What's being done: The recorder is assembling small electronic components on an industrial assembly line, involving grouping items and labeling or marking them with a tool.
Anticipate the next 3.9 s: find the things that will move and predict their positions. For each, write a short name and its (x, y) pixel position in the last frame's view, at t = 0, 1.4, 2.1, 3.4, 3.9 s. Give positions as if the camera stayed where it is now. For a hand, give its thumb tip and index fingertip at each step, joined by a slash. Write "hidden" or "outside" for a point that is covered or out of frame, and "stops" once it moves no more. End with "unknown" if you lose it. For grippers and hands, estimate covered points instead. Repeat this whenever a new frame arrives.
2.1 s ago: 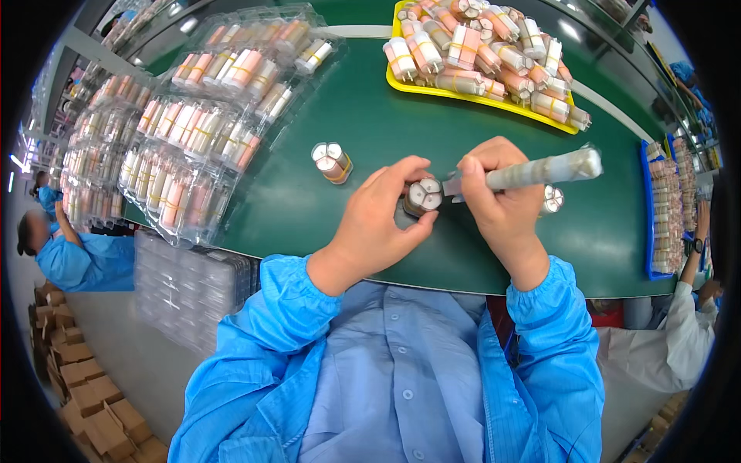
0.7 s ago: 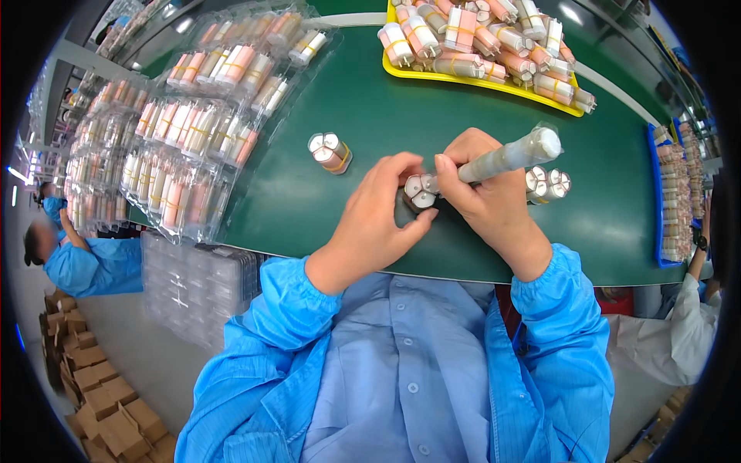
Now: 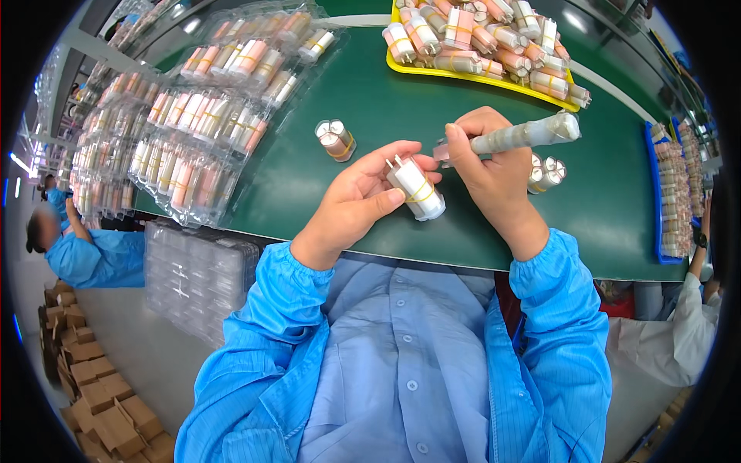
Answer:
tape-wrapped metal blade tool: (509, 138) (474, 200) (471, 215) (449, 162) (427, 182)
banded bundle of pink and white tubes: (336, 140) hidden (208, 34) hidden hidden
left hand: (404, 192)/(417, 144) (185, 52)/(185, 41) (214, 30)/(204, 22) (366, 251)/(394, 194) (360, 259)/(390, 203)
right hand: (446, 129)/(454, 139) (431, 178)/(439, 174) (428, 181)/(438, 173) (418, 173)/(430, 175) (407, 193)/(414, 183)

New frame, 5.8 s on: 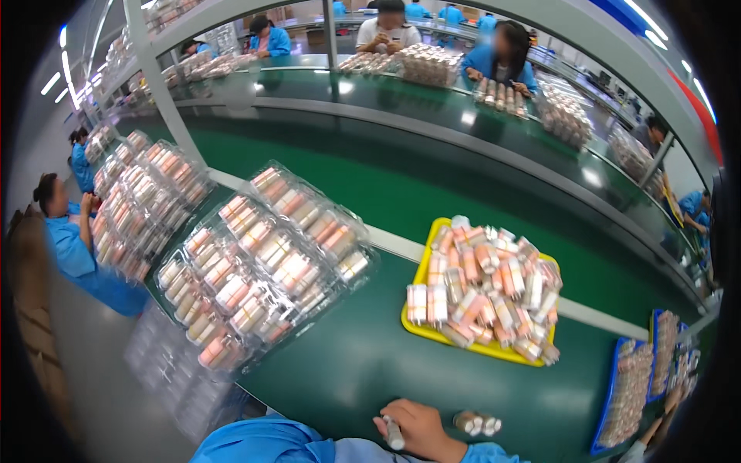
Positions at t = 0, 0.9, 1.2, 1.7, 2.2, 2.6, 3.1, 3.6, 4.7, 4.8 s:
tape-wrapped metal blade tool: (394, 433) (418, 397) (427, 388) (422, 405) (415, 417) (418, 421) (417, 412) (417, 409) (372, 436) (369, 438)
left hand: (368, 395)/(371, 392) (343, 427)/(348, 419) (349, 416)/(360, 414) (472, 323)/(473, 289) (469, 338)/(476, 311) (461, 344)/(475, 334) (459, 338)/(474, 330) (456, 332)/(471, 323) (469, 414)/(492, 386) (473, 429)/(504, 392)
right hand: (380, 421)/(385, 417) (392, 399)/(400, 397) (401, 390)/(410, 392) (398, 404)/(405, 406) (394, 411)/(401, 412) (396, 413)/(402, 413) (394, 407)/(403, 410) (393, 407)/(403, 407) (374, 433)/(379, 423) (373, 436)/(377, 424)

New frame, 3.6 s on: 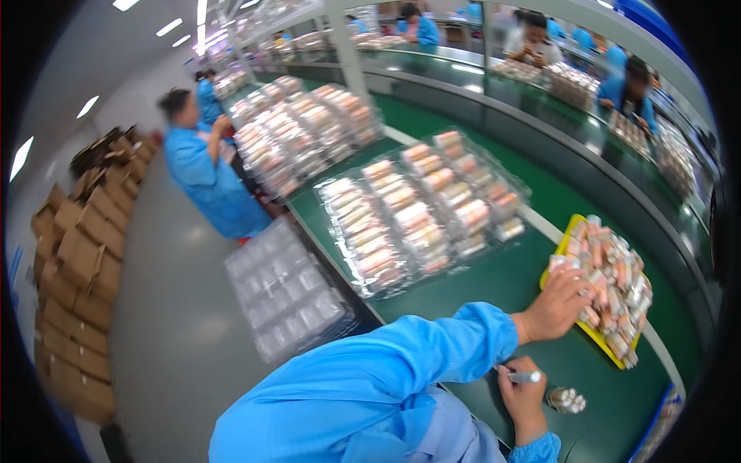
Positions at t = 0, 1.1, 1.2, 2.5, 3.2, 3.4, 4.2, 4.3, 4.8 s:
tape-wrapped metal blade tool: (520, 376) (473, 392) (470, 394) (567, 353) (594, 374) (585, 380) (593, 380) (591, 377) (579, 374)
banded bundle of white tubes: (560, 398) (560, 398) (560, 398) (526, 339) (538, 364) stops
left hand: (574, 310)/(590, 301) (563, 389)/(590, 364) (561, 405)/(595, 374) (517, 353)/(540, 336) (532, 374)/(553, 352) (531, 375)/(550, 355) (526, 375)/(552, 347) stops
right hand: (500, 370)/(508, 372) (475, 391)/(486, 380) (473, 393)/(483, 381) (548, 346)/(555, 350) (569, 355)/(569, 361) (561, 356)/(563, 362) (565, 356)/(567, 362) (565, 356)/(567, 362) (556, 356)/(558, 362)

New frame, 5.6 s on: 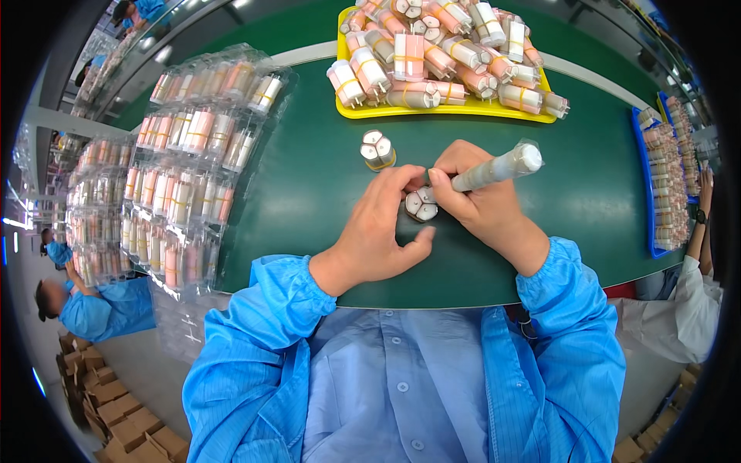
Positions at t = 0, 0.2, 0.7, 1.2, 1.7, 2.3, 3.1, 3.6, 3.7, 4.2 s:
tape-wrapped metal blade tool: (486, 174) (517, 144) (490, 137) (492, 141) (509, 170) (508, 161) (497, 159) (510, 163) (505, 164) (494, 171)
banded bundle of white tubes: (421, 205) (418, 196) (339, 175) (295, 159) stops
banded bundle of pale tubes: (377, 150) (377, 150) (377, 150) (377, 150) (421, 198) (420, 191) (422, 189) (419, 187) (423, 191) (436, 190)
left hand: (419, 221)/(421, 168) (414, 217)/(407, 168) (333, 186)/(319, 146) (383, 160)/(365, 118) (438, 216)/(426, 178) (427, 204)/(423, 163) (429, 204)/(422, 151) (427, 208)/(415, 154) (432, 213)/(419, 162) (439, 207)/(430, 162)
right hand: (429, 176)/(440, 178) (454, 145)/(456, 155) (445, 141)/(452, 151) (447, 144)/(455, 153) (441, 169)/(453, 175) (445, 162)/(455, 170) (439, 161)/(447, 169) (445, 158)/(455, 166) (442, 161)/(452, 168) (446, 166)/(456, 172)

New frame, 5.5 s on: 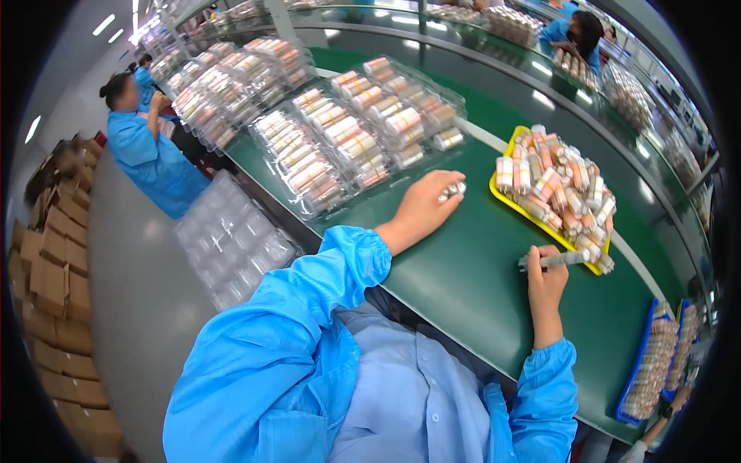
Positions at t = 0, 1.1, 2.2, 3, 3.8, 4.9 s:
tape-wrapped metal blade tool: (553, 260) (534, 269) (533, 268) (577, 271) (562, 273) (564, 273)
banded bundle of pink and white tubes: (505, 174) (505, 174) (504, 170) (512, 257) (510, 260) (511, 266)
left hand: (461, 199)/(461, 177) (437, 95)/(431, 78) (509, 184)/(498, 154) (504, 277)/(516, 254) (501, 274)/(520, 248) (499, 280)/(525, 246)
right hand: (533, 249)/(534, 258) (514, 260)/(521, 266) (511, 259)/(520, 265) (545, 250)/(544, 259) (530, 254)/(532, 261) (533, 253)/(533, 262)

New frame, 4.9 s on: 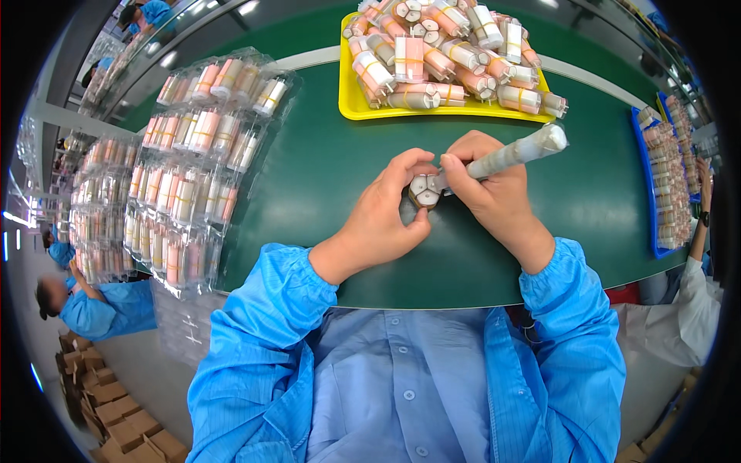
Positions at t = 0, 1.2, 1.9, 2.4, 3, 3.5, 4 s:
tape-wrapped metal blade tool: (501, 159) (488, 146) (469, 154) (469, 153) (519, 155) (498, 156) (506, 154)
banded bundle of pink and white tubes: (425, 191) (303, 48) (269, 67) (247, 80) stops
banded bundle of pink and white tubes: (374, 73) (374, 73) (374, 73) (361, 89) (430, 183) stops
left hand: (424, 211)/(427, 154) (305, 47)/(292, 31) (300, 35)/(290, 37) (376, 100)/(372, 81) (433, 204)/(434, 160) (435, 206)/(437, 166) (429, 208)/(426, 148)
right hand: (442, 161)/(451, 168) (449, 152)/(458, 161) (432, 163)/(444, 168) (431, 163)/(443, 166) (455, 150)/(465, 157) (443, 158)/(453, 163) (449, 154)/(457, 159)

